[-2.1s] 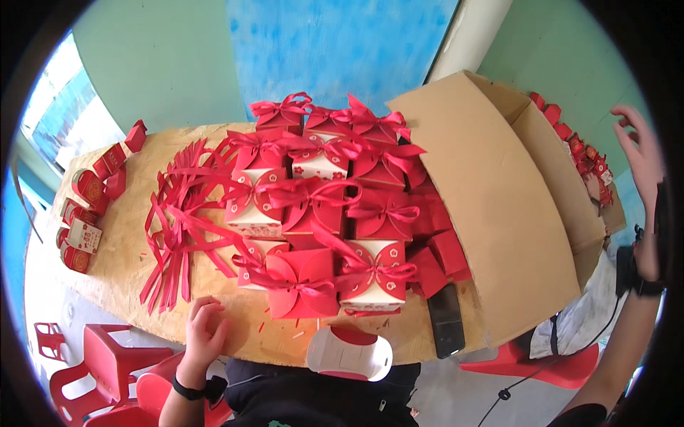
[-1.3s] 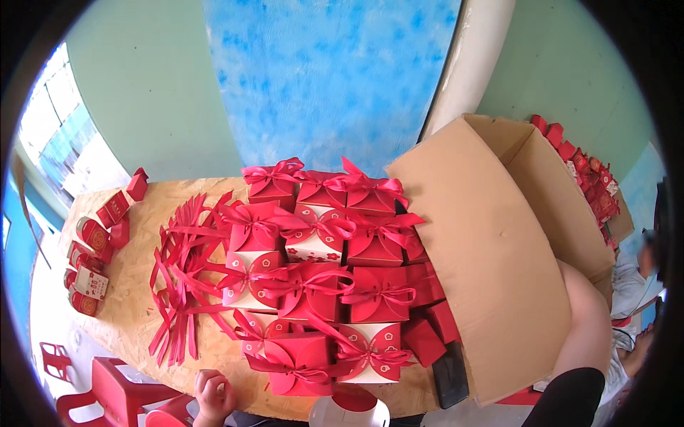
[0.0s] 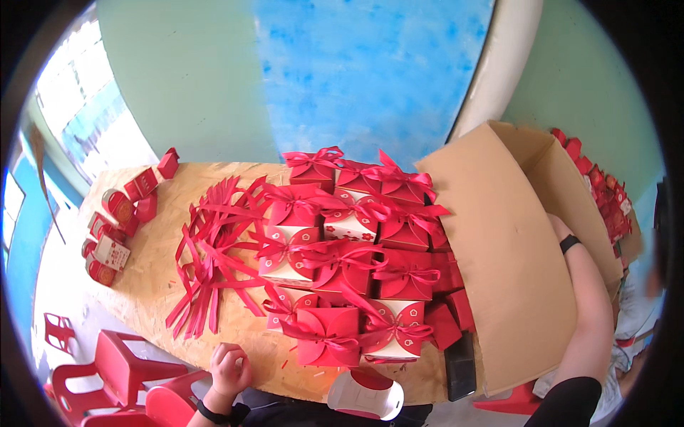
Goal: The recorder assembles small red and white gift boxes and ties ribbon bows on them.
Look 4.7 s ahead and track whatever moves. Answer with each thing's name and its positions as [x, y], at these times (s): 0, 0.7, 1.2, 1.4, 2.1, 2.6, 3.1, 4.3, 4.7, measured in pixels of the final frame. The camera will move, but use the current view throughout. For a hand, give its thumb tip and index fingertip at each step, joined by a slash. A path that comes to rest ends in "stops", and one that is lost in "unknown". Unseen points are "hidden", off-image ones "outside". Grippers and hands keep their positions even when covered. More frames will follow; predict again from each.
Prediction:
handful of wrapped candies: hidden [594, 219] [375, 401] [377, 401] [387, 401] [378, 400] [369, 399] [368, 392] [369, 393]
left hand: [243, 358]/[242, 354] [249, 354]/[247, 351] [351, 409]/[355, 396] [348, 410]/[352, 406] [352, 412]/[353, 405] [354, 409]/[352, 404] [350, 410]/[353, 404] [344, 406]/[348, 402] [345, 405]/[347, 399]
right hand: [527, 228]/[528, 226] [596, 220]/[592, 206] [375, 410]/[383, 400] [376, 407]/[376, 386] [369, 408]/[376, 385] [365, 397]/[367, 386] [470, 416]/[485, 408] [539, 266]/[537, 260] [541, 260]/[537, 254]

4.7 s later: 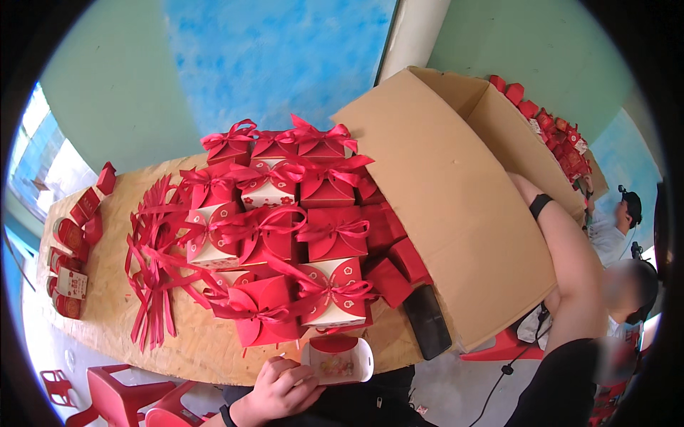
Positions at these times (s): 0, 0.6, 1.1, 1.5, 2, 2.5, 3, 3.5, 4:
small red gift box with white interior: [336, 360] [351, 355] [344, 352] [346, 359] [345, 359] [341, 358] stops
red satin ribbon: hidden hidden hidden hidden hidden hidden hidden [154, 281] [228, 377]
handful of wrapped candies: hidden [604, 198] [335, 369] [332, 370] hidden hidden hidden hidden hidden
left hand: [316, 384]/[314, 377] [322, 383]/[322, 379] [322, 384]/[321, 379] [321, 387]/[319, 383] [332, 382]/[333, 363] [308, 395]/[308, 376] [185, 330]/[172, 322] [182, 304]/[170, 283] [199, 376]/[200, 381]
right hand: [493, 199]/[488, 195] [601, 197]/[601, 172] [359, 378]/[342, 372] [365, 382]/[360, 360] [346, 378]/[346, 359] [351, 381]/[353, 365] [349, 382]/[353, 363] [349, 382]/[353, 365] [343, 387]/[344, 359]

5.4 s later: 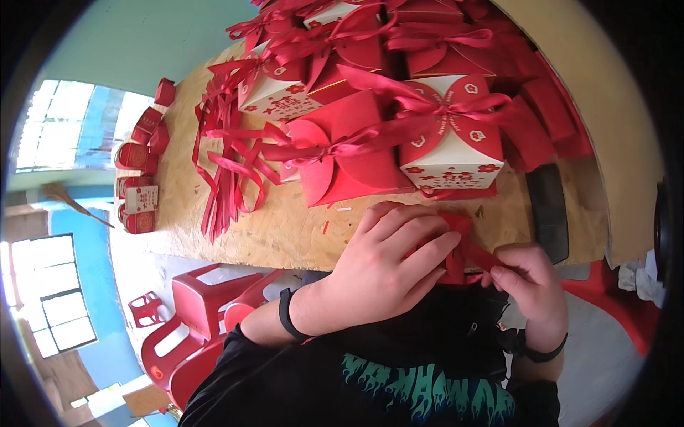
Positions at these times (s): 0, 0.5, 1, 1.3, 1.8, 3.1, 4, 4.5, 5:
small red gift box with white interior: [451, 248] [436, 241] [437, 242] [443, 244] [447, 244] [441, 243] [433, 247] stops
red satin ribbon: [481, 256] [466, 282] [459, 283] [487, 272] [472, 265] [463, 252] [369, 278] [437, 285] [432, 260]
left hand: [430, 266]/[453, 236] [439, 299]/[454, 285] [441, 287]/[451, 280] [438, 273]/[448, 248] [434, 261]/[452, 233] [431, 248]/[451, 235] [328, 276]/[294, 276] [414, 281]/[419, 281] [397, 261]/[407, 218]
right hand: [491, 270]/[493, 284] [473, 296]/[474, 290] [462, 292]/[470, 288] [476, 264]/[485, 255] [485, 258]/[494, 244] [469, 258]/[481, 246] [449, 274]/[475, 209] [441, 298]/[460, 294] [457, 255]/[454, 253]

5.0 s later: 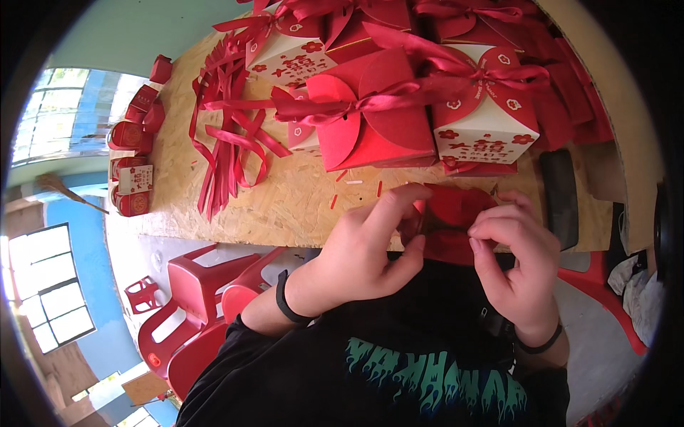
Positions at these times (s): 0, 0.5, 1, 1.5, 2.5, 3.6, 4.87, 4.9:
red satin ribbon: [454, 237] [436, 231] [434, 223] [431, 231] [375, 225] [364, 191] [456, 205] [457, 204]
left hand: [414, 238]/[428, 192] [403, 235]/[412, 189] [407, 236]/[414, 197] [400, 216]/[415, 192] [318, 219]/[316, 198] [320, 232]/[338, 219] [428, 262]/[444, 202] [428, 259]/[442, 200]
right hand: [479, 233]/[478, 231] [457, 223]/[461, 219] [461, 214]/[461, 212] [453, 226]/[461, 226] [414, 262]/[420, 205] [474, 234]/[487, 188] [480, 254]/[488, 246] [480, 254]/[488, 246]

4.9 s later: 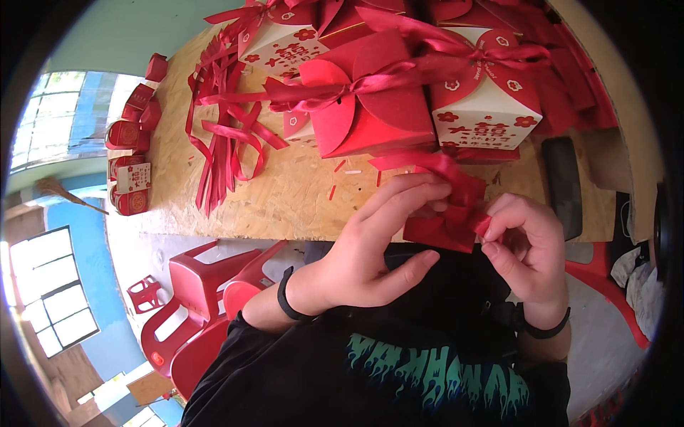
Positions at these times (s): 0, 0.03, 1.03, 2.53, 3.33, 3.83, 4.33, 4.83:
small red gift box with white interior: [447, 213] [448, 213] [455, 212] [460, 214] [453, 201] [450, 202] [460, 207] [459, 210]
red satin ribbon: [460, 192] [461, 192] [488, 223] [525, 235] [517, 243] [485, 192] [475, 207] [466, 227]
left hand: [432, 252]/[447, 189] [431, 249]/[445, 186] [445, 225]/[465, 208] [459, 228]/[467, 203] [465, 238]/[480, 222] [459, 234]/[462, 231] [443, 238]/[459, 236] [453, 248]/[458, 222]
right hand: [486, 244]/[493, 235] [486, 243]/[493, 234] [516, 243]/[517, 233] [593, 283]/[592, 261] [540, 306]/[554, 257] [486, 219]/[505, 181] [484, 231]/[507, 195] [478, 245]/[480, 233]

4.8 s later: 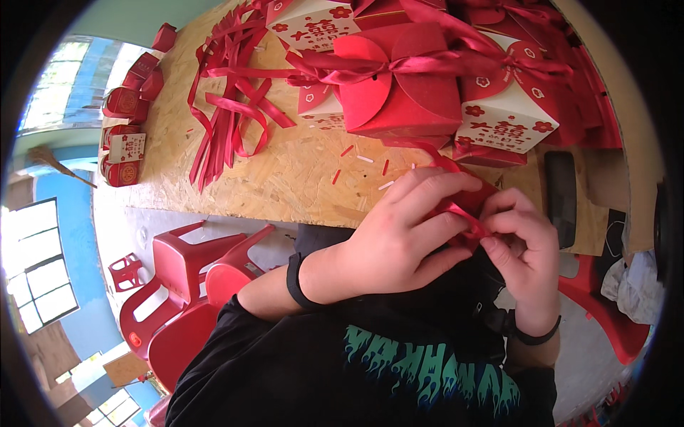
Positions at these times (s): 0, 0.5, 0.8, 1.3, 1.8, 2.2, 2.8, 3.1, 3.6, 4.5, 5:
small red gift box with white interior: [465, 205] [444, 205] [446, 205] [460, 210] [458, 209] [458, 205] [458, 204] [465, 207] [468, 199] [469, 209] [462, 213]
red satin ribbon: [470, 222] [443, 203] [448, 201] [457, 215] [455, 211] [452, 204] [461, 205] [472, 204] [472, 213] [467, 220] [464, 216]
left hand: [455, 242]/[464, 216] [368, 173]/[355, 184] [373, 164]/[357, 174] [389, 220]/[361, 226] [379, 206]/[362, 209] [368, 210]/[369, 178] [405, 186]/[410, 184] [449, 197]/[443, 187] [468, 232]/[447, 192] [438, 217]/[441, 206] [430, 207]/[443, 206]
right hand: [480, 241]/[484, 229] [490, 222]/[501, 218] [502, 216]/[507, 216] [524, 198]/[522, 204] [509, 205]/[513, 211] [527, 214]/[513, 234] [499, 235]/[482, 218] [494, 225]/[480, 201] [483, 212]/[472, 182] [468, 227]/[491, 230] [478, 229]/[503, 233]

